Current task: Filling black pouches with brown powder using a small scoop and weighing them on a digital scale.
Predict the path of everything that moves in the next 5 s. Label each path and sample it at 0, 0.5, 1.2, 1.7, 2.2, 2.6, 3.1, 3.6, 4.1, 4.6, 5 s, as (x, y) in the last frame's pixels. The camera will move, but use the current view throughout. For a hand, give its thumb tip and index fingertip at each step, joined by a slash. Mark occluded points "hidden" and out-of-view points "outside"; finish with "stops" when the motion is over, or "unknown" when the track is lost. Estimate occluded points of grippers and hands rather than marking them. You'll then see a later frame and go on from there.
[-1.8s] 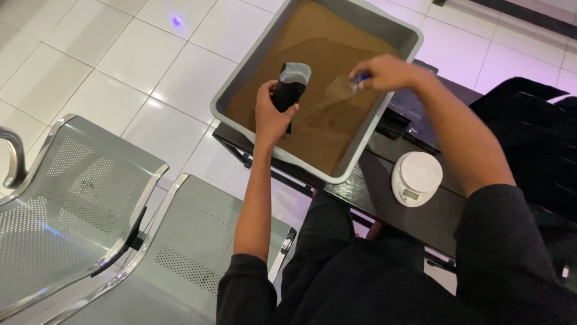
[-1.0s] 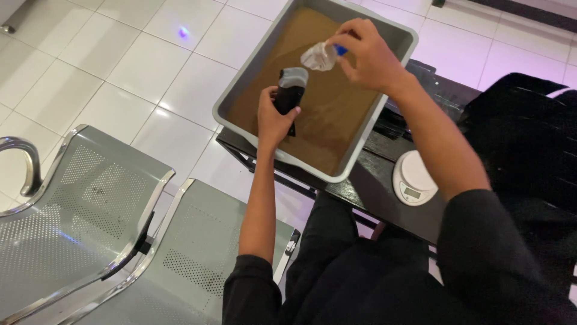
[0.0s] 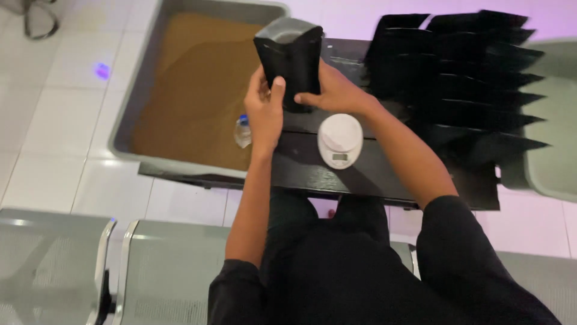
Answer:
black stand-up pouch: (291, 63) (342, 106) (344, 115) (344, 115) (344, 115) (344, 115) (333, 100) (264, 90) (245, 92) stops
left hand: (280, 76)/(268, 62) (333, 117)/(326, 99) (285, 126)/(291, 117) (292, 127)/(293, 119) (294, 128)/(294, 120) (329, 139)/(304, 103) (340, 122)/(312, 92) (264, 103)/(246, 91) (241, 104)/(241, 101) (239, 108)/(240, 103) (235, 109)/(236, 103)
right hand: (297, 102)/(298, 57) (345, 128)/(352, 97) (383, 129)/(385, 104) (376, 130)/(378, 111) (370, 133)/(375, 115) (355, 145)/(377, 111) (348, 131)/(367, 102) (287, 123)/(308, 92) (269, 112)/(277, 83) (264, 112)/(269, 84) (266, 109)/(276, 82)

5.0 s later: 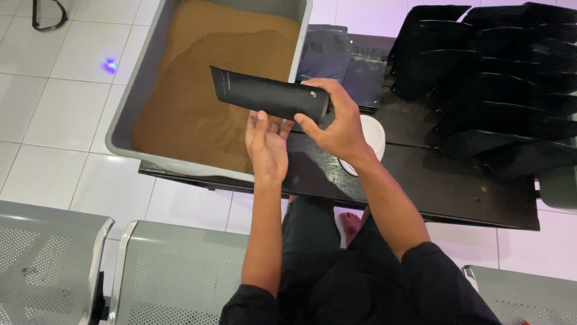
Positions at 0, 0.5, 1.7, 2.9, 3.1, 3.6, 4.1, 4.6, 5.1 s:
black stand-up pouch: (270, 95) (269, 96) (309, 89) (373, 125) (373, 125) (373, 125) (379, 122) (303, 89) (253, 111)
left hand: (261, 113)/(261, 106) (258, 113)/(262, 108) (289, 105)/(280, 89) (314, 133)/(311, 103) (300, 132)/(308, 113) (315, 134)/(315, 117) (375, 149)/(357, 110) (314, 115)/(269, 92) (245, 119)/(247, 117)
right hand: (297, 114)/(309, 86) (297, 117)/(308, 89) (334, 112)/(335, 108) (396, 147)/(414, 107) (402, 152)/(411, 117) (387, 151)/(398, 125) (376, 153)/(389, 126) (329, 126)/(358, 77) (276, 127)/(287, 93)

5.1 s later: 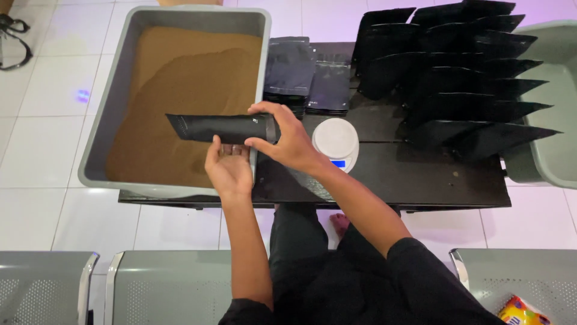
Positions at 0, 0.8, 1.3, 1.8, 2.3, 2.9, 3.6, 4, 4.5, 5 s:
black stand-up pouch: (223, 128) (218, 127) (218, 125) (235, 113) (298, 102) (339, 124) (336, 122) (336, 122) (339, 124) (279, 98)
left hand: (216, 137)/(219, 134) (214, 133)/(214, 143) (213, 133)/(207, 132) (226, 133)/(204, 126) (270, 116)/(268, 97) (318, 128)/(313, 112) (283, 141)/(279, 124) (303, 145)/(290, 125) (337, 143)/(314, 114) (293, 126)/(262, 105)
right hand: (246, 140)/(252, 107) (237, 138)/(239, 105) (240, 137)/(243, 105) (262, 132)/(271, 101) (293, 134)/(301, 111) (339, 143)/(351, 121) (362, 141)/(361, 126) (359, 143)/(364, 126) (348, 141)/(358, 120) (310, 146)/(337, 97)

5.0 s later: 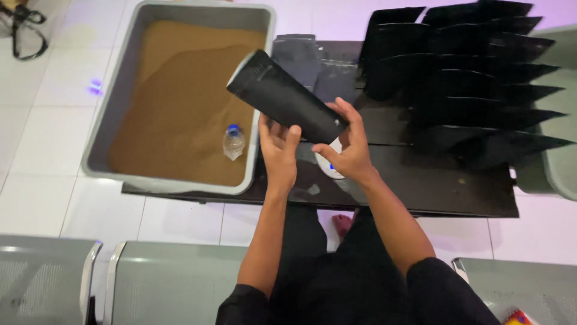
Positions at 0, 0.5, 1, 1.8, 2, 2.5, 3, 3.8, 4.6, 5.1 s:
black stand-up pouch: (285, 97) (235, 106) (232, 106) (257, 95) (282, 94) (344, 116) (350, 126) stops
left hand: (298, 126)/(267, 104) (246, 126)/(240, 118) (245, 125)/(239, 116) (272, 119)/(232, 103) (292, 119)/(256, 98) (340, 133)/(322, 109) (326, 148)/(312, 118) (299, 147)/(297, 127) (300, 146)/(298, 127) (307, 146)/(300, 126)
right hand: (313, 147)/(343, 99) (257, 132)/(260, 93) (253, 128)/(252, 93) (284, 136)/(291, 101) (305, 127)/(312, 104) (365, 128)/(357, 123) (377, 142)/(378, 119) (388, 142)/(376, 127) (387, 142)/(373, 131) (385, 144)/(371, 132)

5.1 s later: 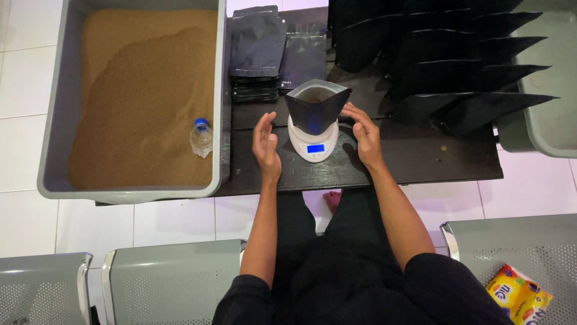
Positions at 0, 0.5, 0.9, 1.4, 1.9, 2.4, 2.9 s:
black stand-up pouch: (316, 107) (316, 106) (319, 115) (326, 131) (323, 141) stops
left hand: (274, 134)/(266, 113) (320, 121)/(302, 93) (319, 116)/(308, 112) (320, 124)/(306, 131) (321, 128)/(314, 127) (325, 132)/(318, 128) (326, 130)/(319, 133)
right hand: (355, 122)/(342, 110) (324, 130)/(346, 86) (320, 120)/(329, 88) (331, 122)/(343, 125) (325, 125)/(330, 125) stops

